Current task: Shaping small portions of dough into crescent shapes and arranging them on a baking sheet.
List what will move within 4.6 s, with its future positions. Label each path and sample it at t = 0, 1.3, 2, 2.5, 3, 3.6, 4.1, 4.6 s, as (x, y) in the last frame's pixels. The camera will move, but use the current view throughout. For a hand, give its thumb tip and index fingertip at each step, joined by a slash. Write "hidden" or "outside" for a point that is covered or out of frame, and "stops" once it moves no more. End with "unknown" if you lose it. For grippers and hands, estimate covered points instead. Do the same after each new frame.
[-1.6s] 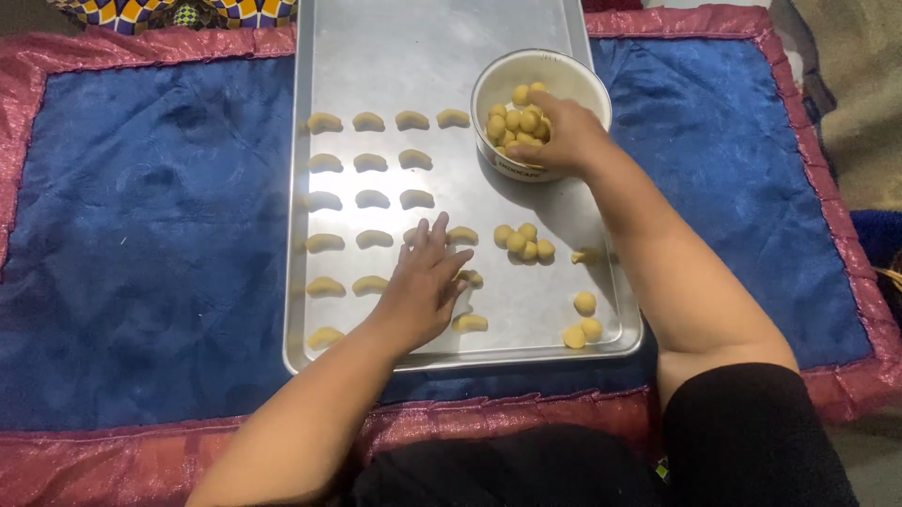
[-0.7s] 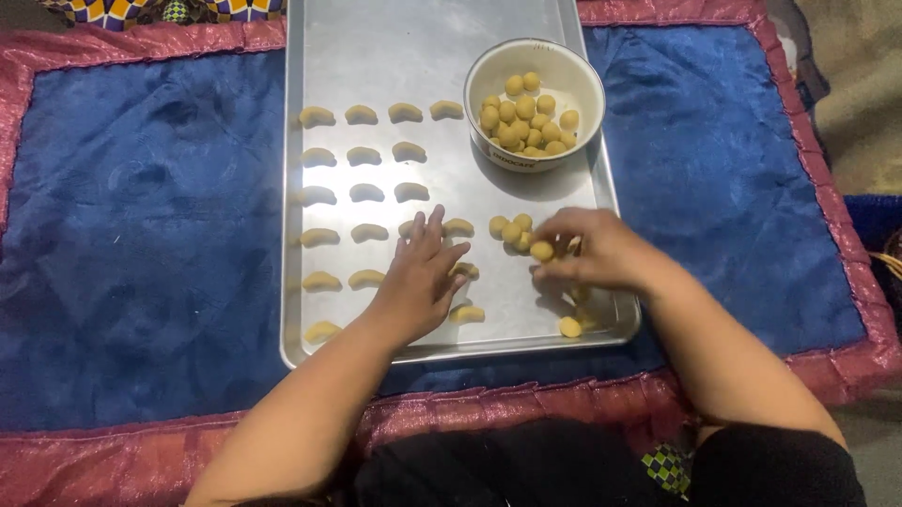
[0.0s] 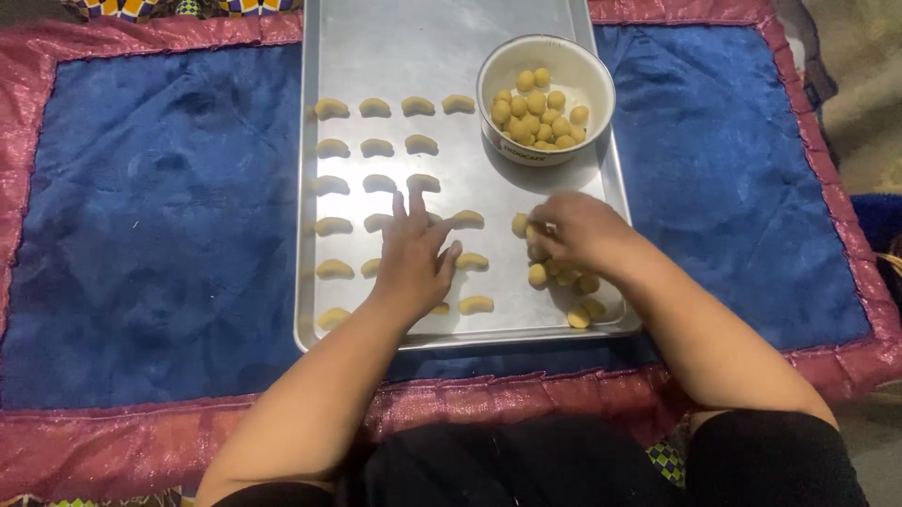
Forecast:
yellow dough ball: hidden hidden hidden hidden hidden hidden (548, 231) (510, 205)
yellow dough ball: (537, 275) (537, 275) (537, 275) (527, 310) stops
left hand: (455, 246)/(455, 224) (448, 259)/(458, 227) (454, 257)/(453, 226) (474, 268)/(474, 250) (483, 290)/(480, 265) (474, 275)/(468, 247) stops
right hand: (534, 246)/(533, 232) (478, 126)/(472, 132) (540, 285)/(526, 245) (538, 322)/(524, 301) (548, 263)/(540, 251) (517, 267)/(516, 255) (544, 231)/(547, 219) (511, 211)/(510, 194)

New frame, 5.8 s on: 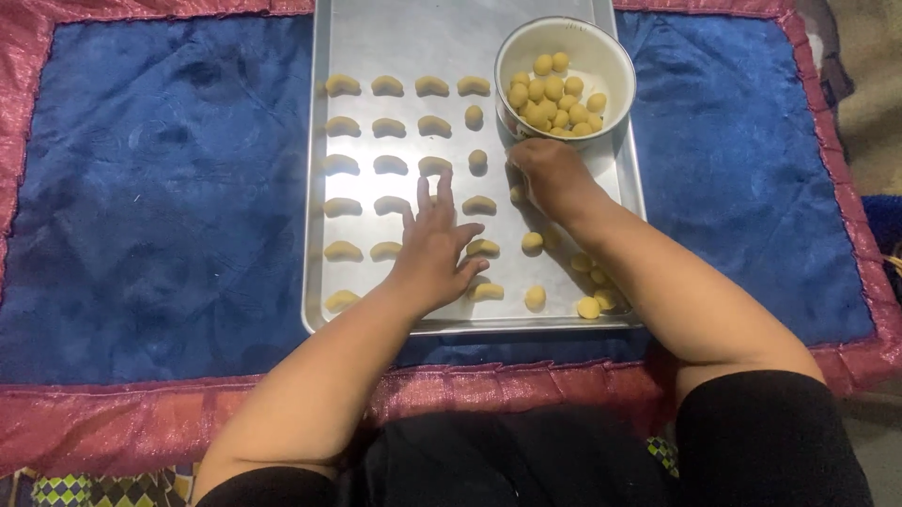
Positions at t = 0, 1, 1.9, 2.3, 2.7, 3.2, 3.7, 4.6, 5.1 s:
yellow dough ball: hidden hidden hidden hidden hidden (590, 210) (557, 188) stops
yellow dough ball: (551, 239) (551, 239) (551, 239) (575, 251) (566, 240) stops
slightly flattened dough ball: (588, 307) (588, 307) (588, 307) (588, 307) (588, 307) (588, 307) (588, 307) (608, 276) (613, 270)
yellow dough ball: hidden hidden hidden hidden (607, 298) (607, 298) (607, 298) (627, 278) (634, 273)
right hand: (524, 164)/(519, 175) (554, 258)/(545, 244) (587, 302)/(575, 293) (568, 258)/(571, 241) (582, 254)/(583, 234) (589, 222)/(594, 197) (585, 233)/(591, 219) (607, 285)/(601, 252) (612, 277)/(605, 255)

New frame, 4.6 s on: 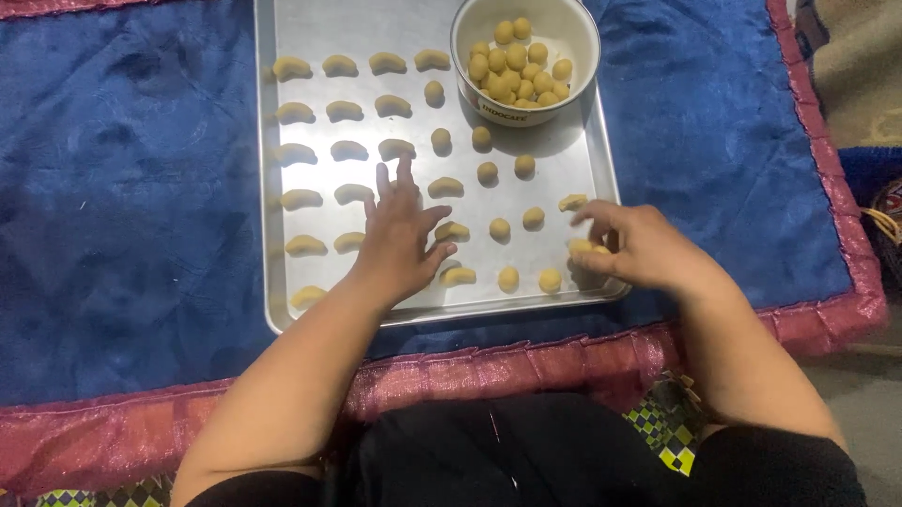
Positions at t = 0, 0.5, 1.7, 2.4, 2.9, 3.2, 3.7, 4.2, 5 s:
slightly flattened dough ball: (581, 251) (585, 245) (585, 274) stops
irregular dough piece: (572, 203) (572, 203) (549, 205) (501, 199) stops
yellow dough ball: (599, 252) (605, 246) (580, 206) stops
yellow dough ball: hidden hidden hidden hidden hidden hidden hidden (515, 77) (574, 159)
left hand: (450, 242)/(446, 213) (450, 242)/(445, 212) (448, 240)/(444, 211) (448, 243)/(445, 214) (448, 243)/(444, 214) (448, 243)/(444, 213) (457, 244)/(459, 225) (460, 250)/(462, 231) (458, 245)/(463, 222)
right hand: (579, 260)/(572, 227) (583, 252)/(576, 229) (561, 212)/(550, 190) (511, 204)/(506, 189) (552, 179)/(552, 163) (576, 218)/(568, 201) (544, 89)/(547, 87) (505, 98)/(506, 81) (566, 162)/(566, 146)

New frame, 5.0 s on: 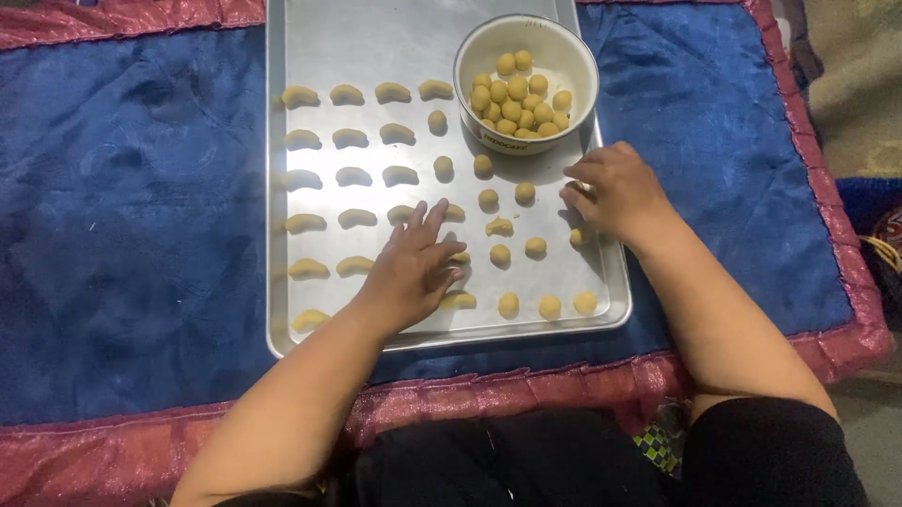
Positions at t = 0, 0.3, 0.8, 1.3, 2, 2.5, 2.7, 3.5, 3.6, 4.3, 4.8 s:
yellow dough ball: hidden hidden (542, 103) (572, 164) (561, 166) stops
left hand: (458, 273)/(464, 251) (459, 277)/(465, 256) (458, 282)/(462, 262) (459, 278)/(464, 255) (443, 255)/(444, 236) (446, 258)/(447, 233) (447, 256)/(446, 229) (430, 245)/(434, 214) (436, 245)/(433, 210) (362, 241)/(410, 236) (408, 232)/(482, 249)
right hand: (566, 192)/(567, 176) (549, 120)/(558, 117) (548, 110)/(551, 99) (571, 166)/(580, 157) (534, 230)/(527, 216) (506, 286)/(504, 279) (498, 281)/(495, 276) (503, 329)/(507, 312) (509, 322)/(509, 308) (390, 356)/(393, 251) (407, 288)/(447, 197)

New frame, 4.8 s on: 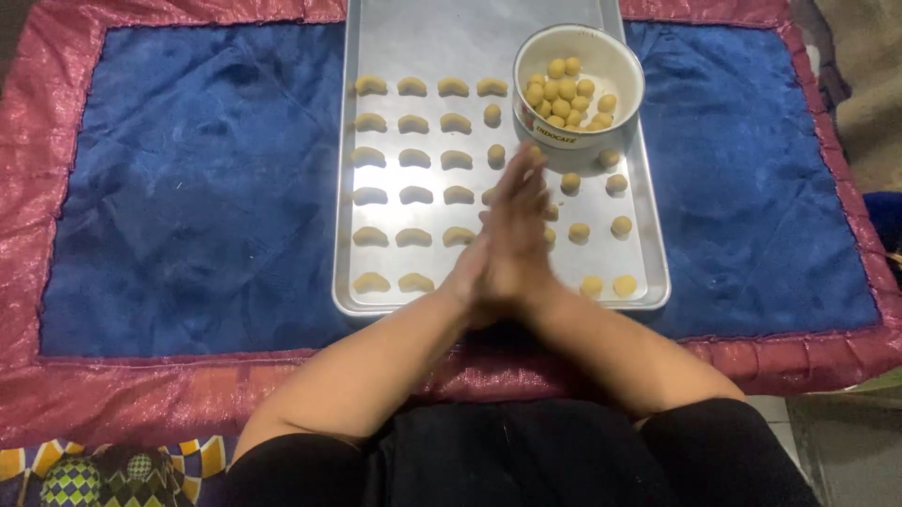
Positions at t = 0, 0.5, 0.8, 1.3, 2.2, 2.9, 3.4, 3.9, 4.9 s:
left hand: (477, 199)/(537, 223) (439, 235)/(526, 193) (454, 205)/(516, 214) (461, 211)/(546, 226) (453, 218)/(475, 250) (441, 193)/(526, 212) (462, 210)/(544, 213) (460, 207)/(557, 218) (465, 212)/(545, 219)
right hand: (469, 252)/(516, 168) (464, 288)/(492, 206) (457, 330)/(497, 219) (480, 285)/(535, 177) (469, 310)/(491, 230) (469, 321)/(501, 218) (492, 278)/(542, 174) (448, 346)/(471, 238) (469, 276)/(525, 191)

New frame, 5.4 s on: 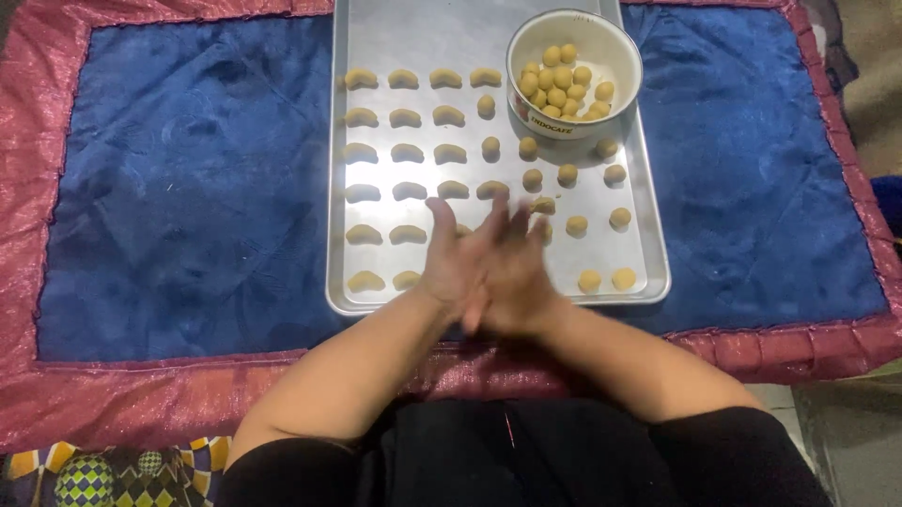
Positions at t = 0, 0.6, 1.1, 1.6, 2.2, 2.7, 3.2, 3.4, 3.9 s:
left hand: (432, 208)/(509, 204) (440, 292)/(511, 197) (429, 205)/(525, 194) (444, 213)/(534, 210) (434, 216)/(522, 201) (431, 213)/(521, 209) (409, 235)/(523, 199) (437, 196)/(532, 195) (427, 201)/(528, 198)
right hand: (466, 308)/(498, 206) (465, 330)/(504, 202) (469, 303)/(513, 203) (462, 273)/(519, 181) (470, 253)/(510, 183) (458, 275)/(515, 191) (468, 298)/(502, 199) (466, 274)/(507, 193) (461, 306)/(504, 201)

